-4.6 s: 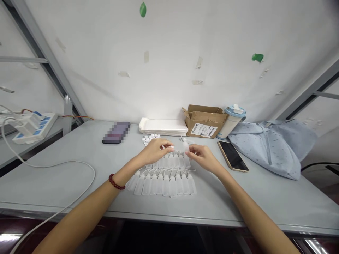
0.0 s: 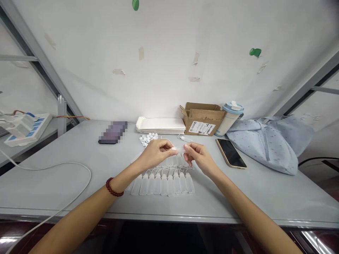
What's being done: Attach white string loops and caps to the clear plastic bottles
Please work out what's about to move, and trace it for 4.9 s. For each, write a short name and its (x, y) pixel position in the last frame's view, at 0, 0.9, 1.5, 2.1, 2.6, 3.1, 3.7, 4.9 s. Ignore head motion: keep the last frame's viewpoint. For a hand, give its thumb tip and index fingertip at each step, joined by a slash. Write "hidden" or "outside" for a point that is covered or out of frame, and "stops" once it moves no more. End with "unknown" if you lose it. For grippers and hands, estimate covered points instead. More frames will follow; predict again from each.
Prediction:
clear plastic bottle with string loop: (181, 150) (181, 150) (182, 148) (181, 151) (180, 149) (186, 142) stops
small white cap: (174, 149) (174, 149) (175, 149) (174, 150) (174, 149) (181, 141) (182, 142) (183, 140)
left hand: (179, 151)/(174, 153) (178, 150)/(175, 159) (179, 150)/(176, 157) (177, 152)/(170, 159) (171, 150)/(171, 150) (153, 142)/(158, 142) (148, 147)/(161, 145) (155, 138)/(159, 127)
right hand: (185, 145)/(185, 153) (185, 146)/(182, 149) (187, 145)/(184, 149) (185, 146)/(184, 152) (185, 143)/(186, 151) (191, 142)/(190, 140) (191, 144)/(189, 142) (193, 145)/(189, 145)

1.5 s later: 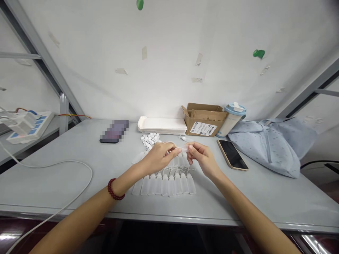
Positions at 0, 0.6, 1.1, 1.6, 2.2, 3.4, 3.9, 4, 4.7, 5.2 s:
clear plastic bottle with string loop: (184, 149) (184, 151) (182, 150) (188, 142) stops
clear plastic bottle with string loop: hidden hidden hidden (186, 160) (186, 160) (186, 160) (186, 160) (186, 160) (187, 151) (178, 155)
small white cap: (177, 149) (177, 151) (176, 149) (182, 141) (183, 142) (185, 140) stops
small white cap: hidden hidden hidden hidden hidden (161, 130) (159, 131) (160, 132) (167, 142) (172, 148)
left hand: (181, 150)/(178, 157) (179, 152)/(172, 160) (172, 150)/(172, 151) (154, 142)/(159, 142) (149, 146)/(163, 145) (157, 138)/(161, 127) (160, 129)/(158, 131) (160, 130)/(158, 132) (169, 141)/(168, 141) (173, 149)/(176, 149)
right hand: (189, 145)/(186, 150) (187, 146)/(186, 152) (187, 144)/(188, 151) (192, 143)/(191, 140) (192, 145)/(190, 142) (195, 145)/(190, 146) (187, 153)/(188, 154) (186, 156)/(188, 157) (187, 151)/(190, 154) (180, 155)/(178, 160)

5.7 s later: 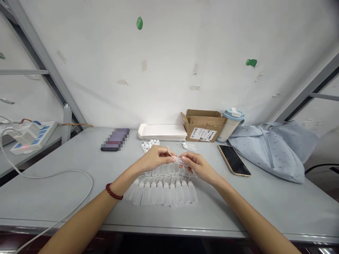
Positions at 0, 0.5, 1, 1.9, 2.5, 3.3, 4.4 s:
left hand: (177, 159)/(177, 160) (177, 158)/(176, 163) (177, 156)/(170, 165) (177, 156)/(174, 163) (178, 156)/(173, 165) stops

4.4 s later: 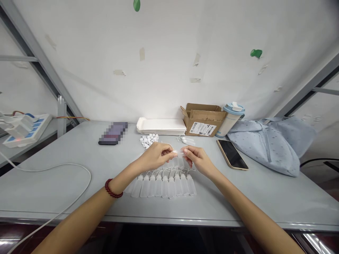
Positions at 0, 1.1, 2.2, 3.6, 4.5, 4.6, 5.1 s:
clear plastic bottle with string loop: (181, 154) (180, 155) (181, 154) (189, 143) stops
small white cap: (175, 152) (175, 156) (175, 153) (184, 142) stops
left hand: (178, 154)/(173, 160) (177, 157)/(166, 164) (179, 155)/(168, 161) (150, 148)/(150, 150) stops
right hand: (183, 149)/(184, 157) (182, 149)/(186, 160) (183, 148)/(186, 157) (190, 146)/(193, 146) (190, 147)/(188, 147) (190, 148)/(188, 147) (190, 147)/(189, 144)

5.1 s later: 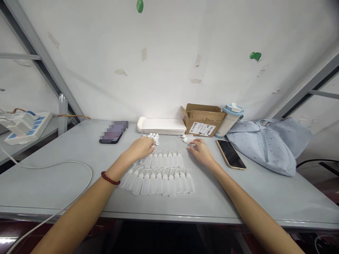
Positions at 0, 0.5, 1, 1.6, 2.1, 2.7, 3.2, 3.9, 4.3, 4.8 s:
clear plastic bottle with string loop: (181, 161) (181, 161) (181, 160) (183, 158) (183, 151) (179, 156) (180, 154) (178, 155) (178, 153) (179, 152)
small white cap: hidden hidden hidden hidden (160, 148) (172, 149) stops
left hand: (153, 147)/(150, 151) (153, 147)/(150, 151) (153, 148)/(151, 152) (155, 147)/(152, 152) (160, 149)/(159, 151) (174, 152)/(175, 150) (176, 153)/(178, 153) (175, 152)/(173, 156) (175, 153)/(174, 154) (176, 148)/(173, 155)
right hand: (190, 147)/(189, 144) (185, 151)/(185, 153) (181, 158)/(187, 162) (182, 156)/(191, 162) (183, 154)/(189, 159) (180, 155)/(181, 162) (182, 150)/(183, 159) (179, 153)/(177, 153) (180, 151)/(179, 154) (181, 149)/(180, 153)

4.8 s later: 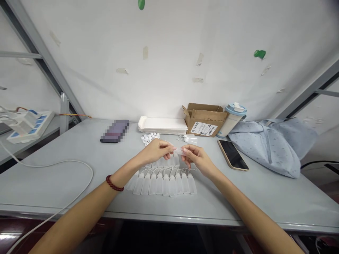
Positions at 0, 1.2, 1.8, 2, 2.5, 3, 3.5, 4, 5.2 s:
right hand: (183, 149)/(181, 153) (184, 148)/(183, 154) (184, 148)/(183, 155) (183, 148)/(183, 156) (183, 148)/(184, 157) (183, 149)/(180, 151) (184, 147)/(186, 158) (184, 147)/(182, 152) (183, 148)/(184, 156)

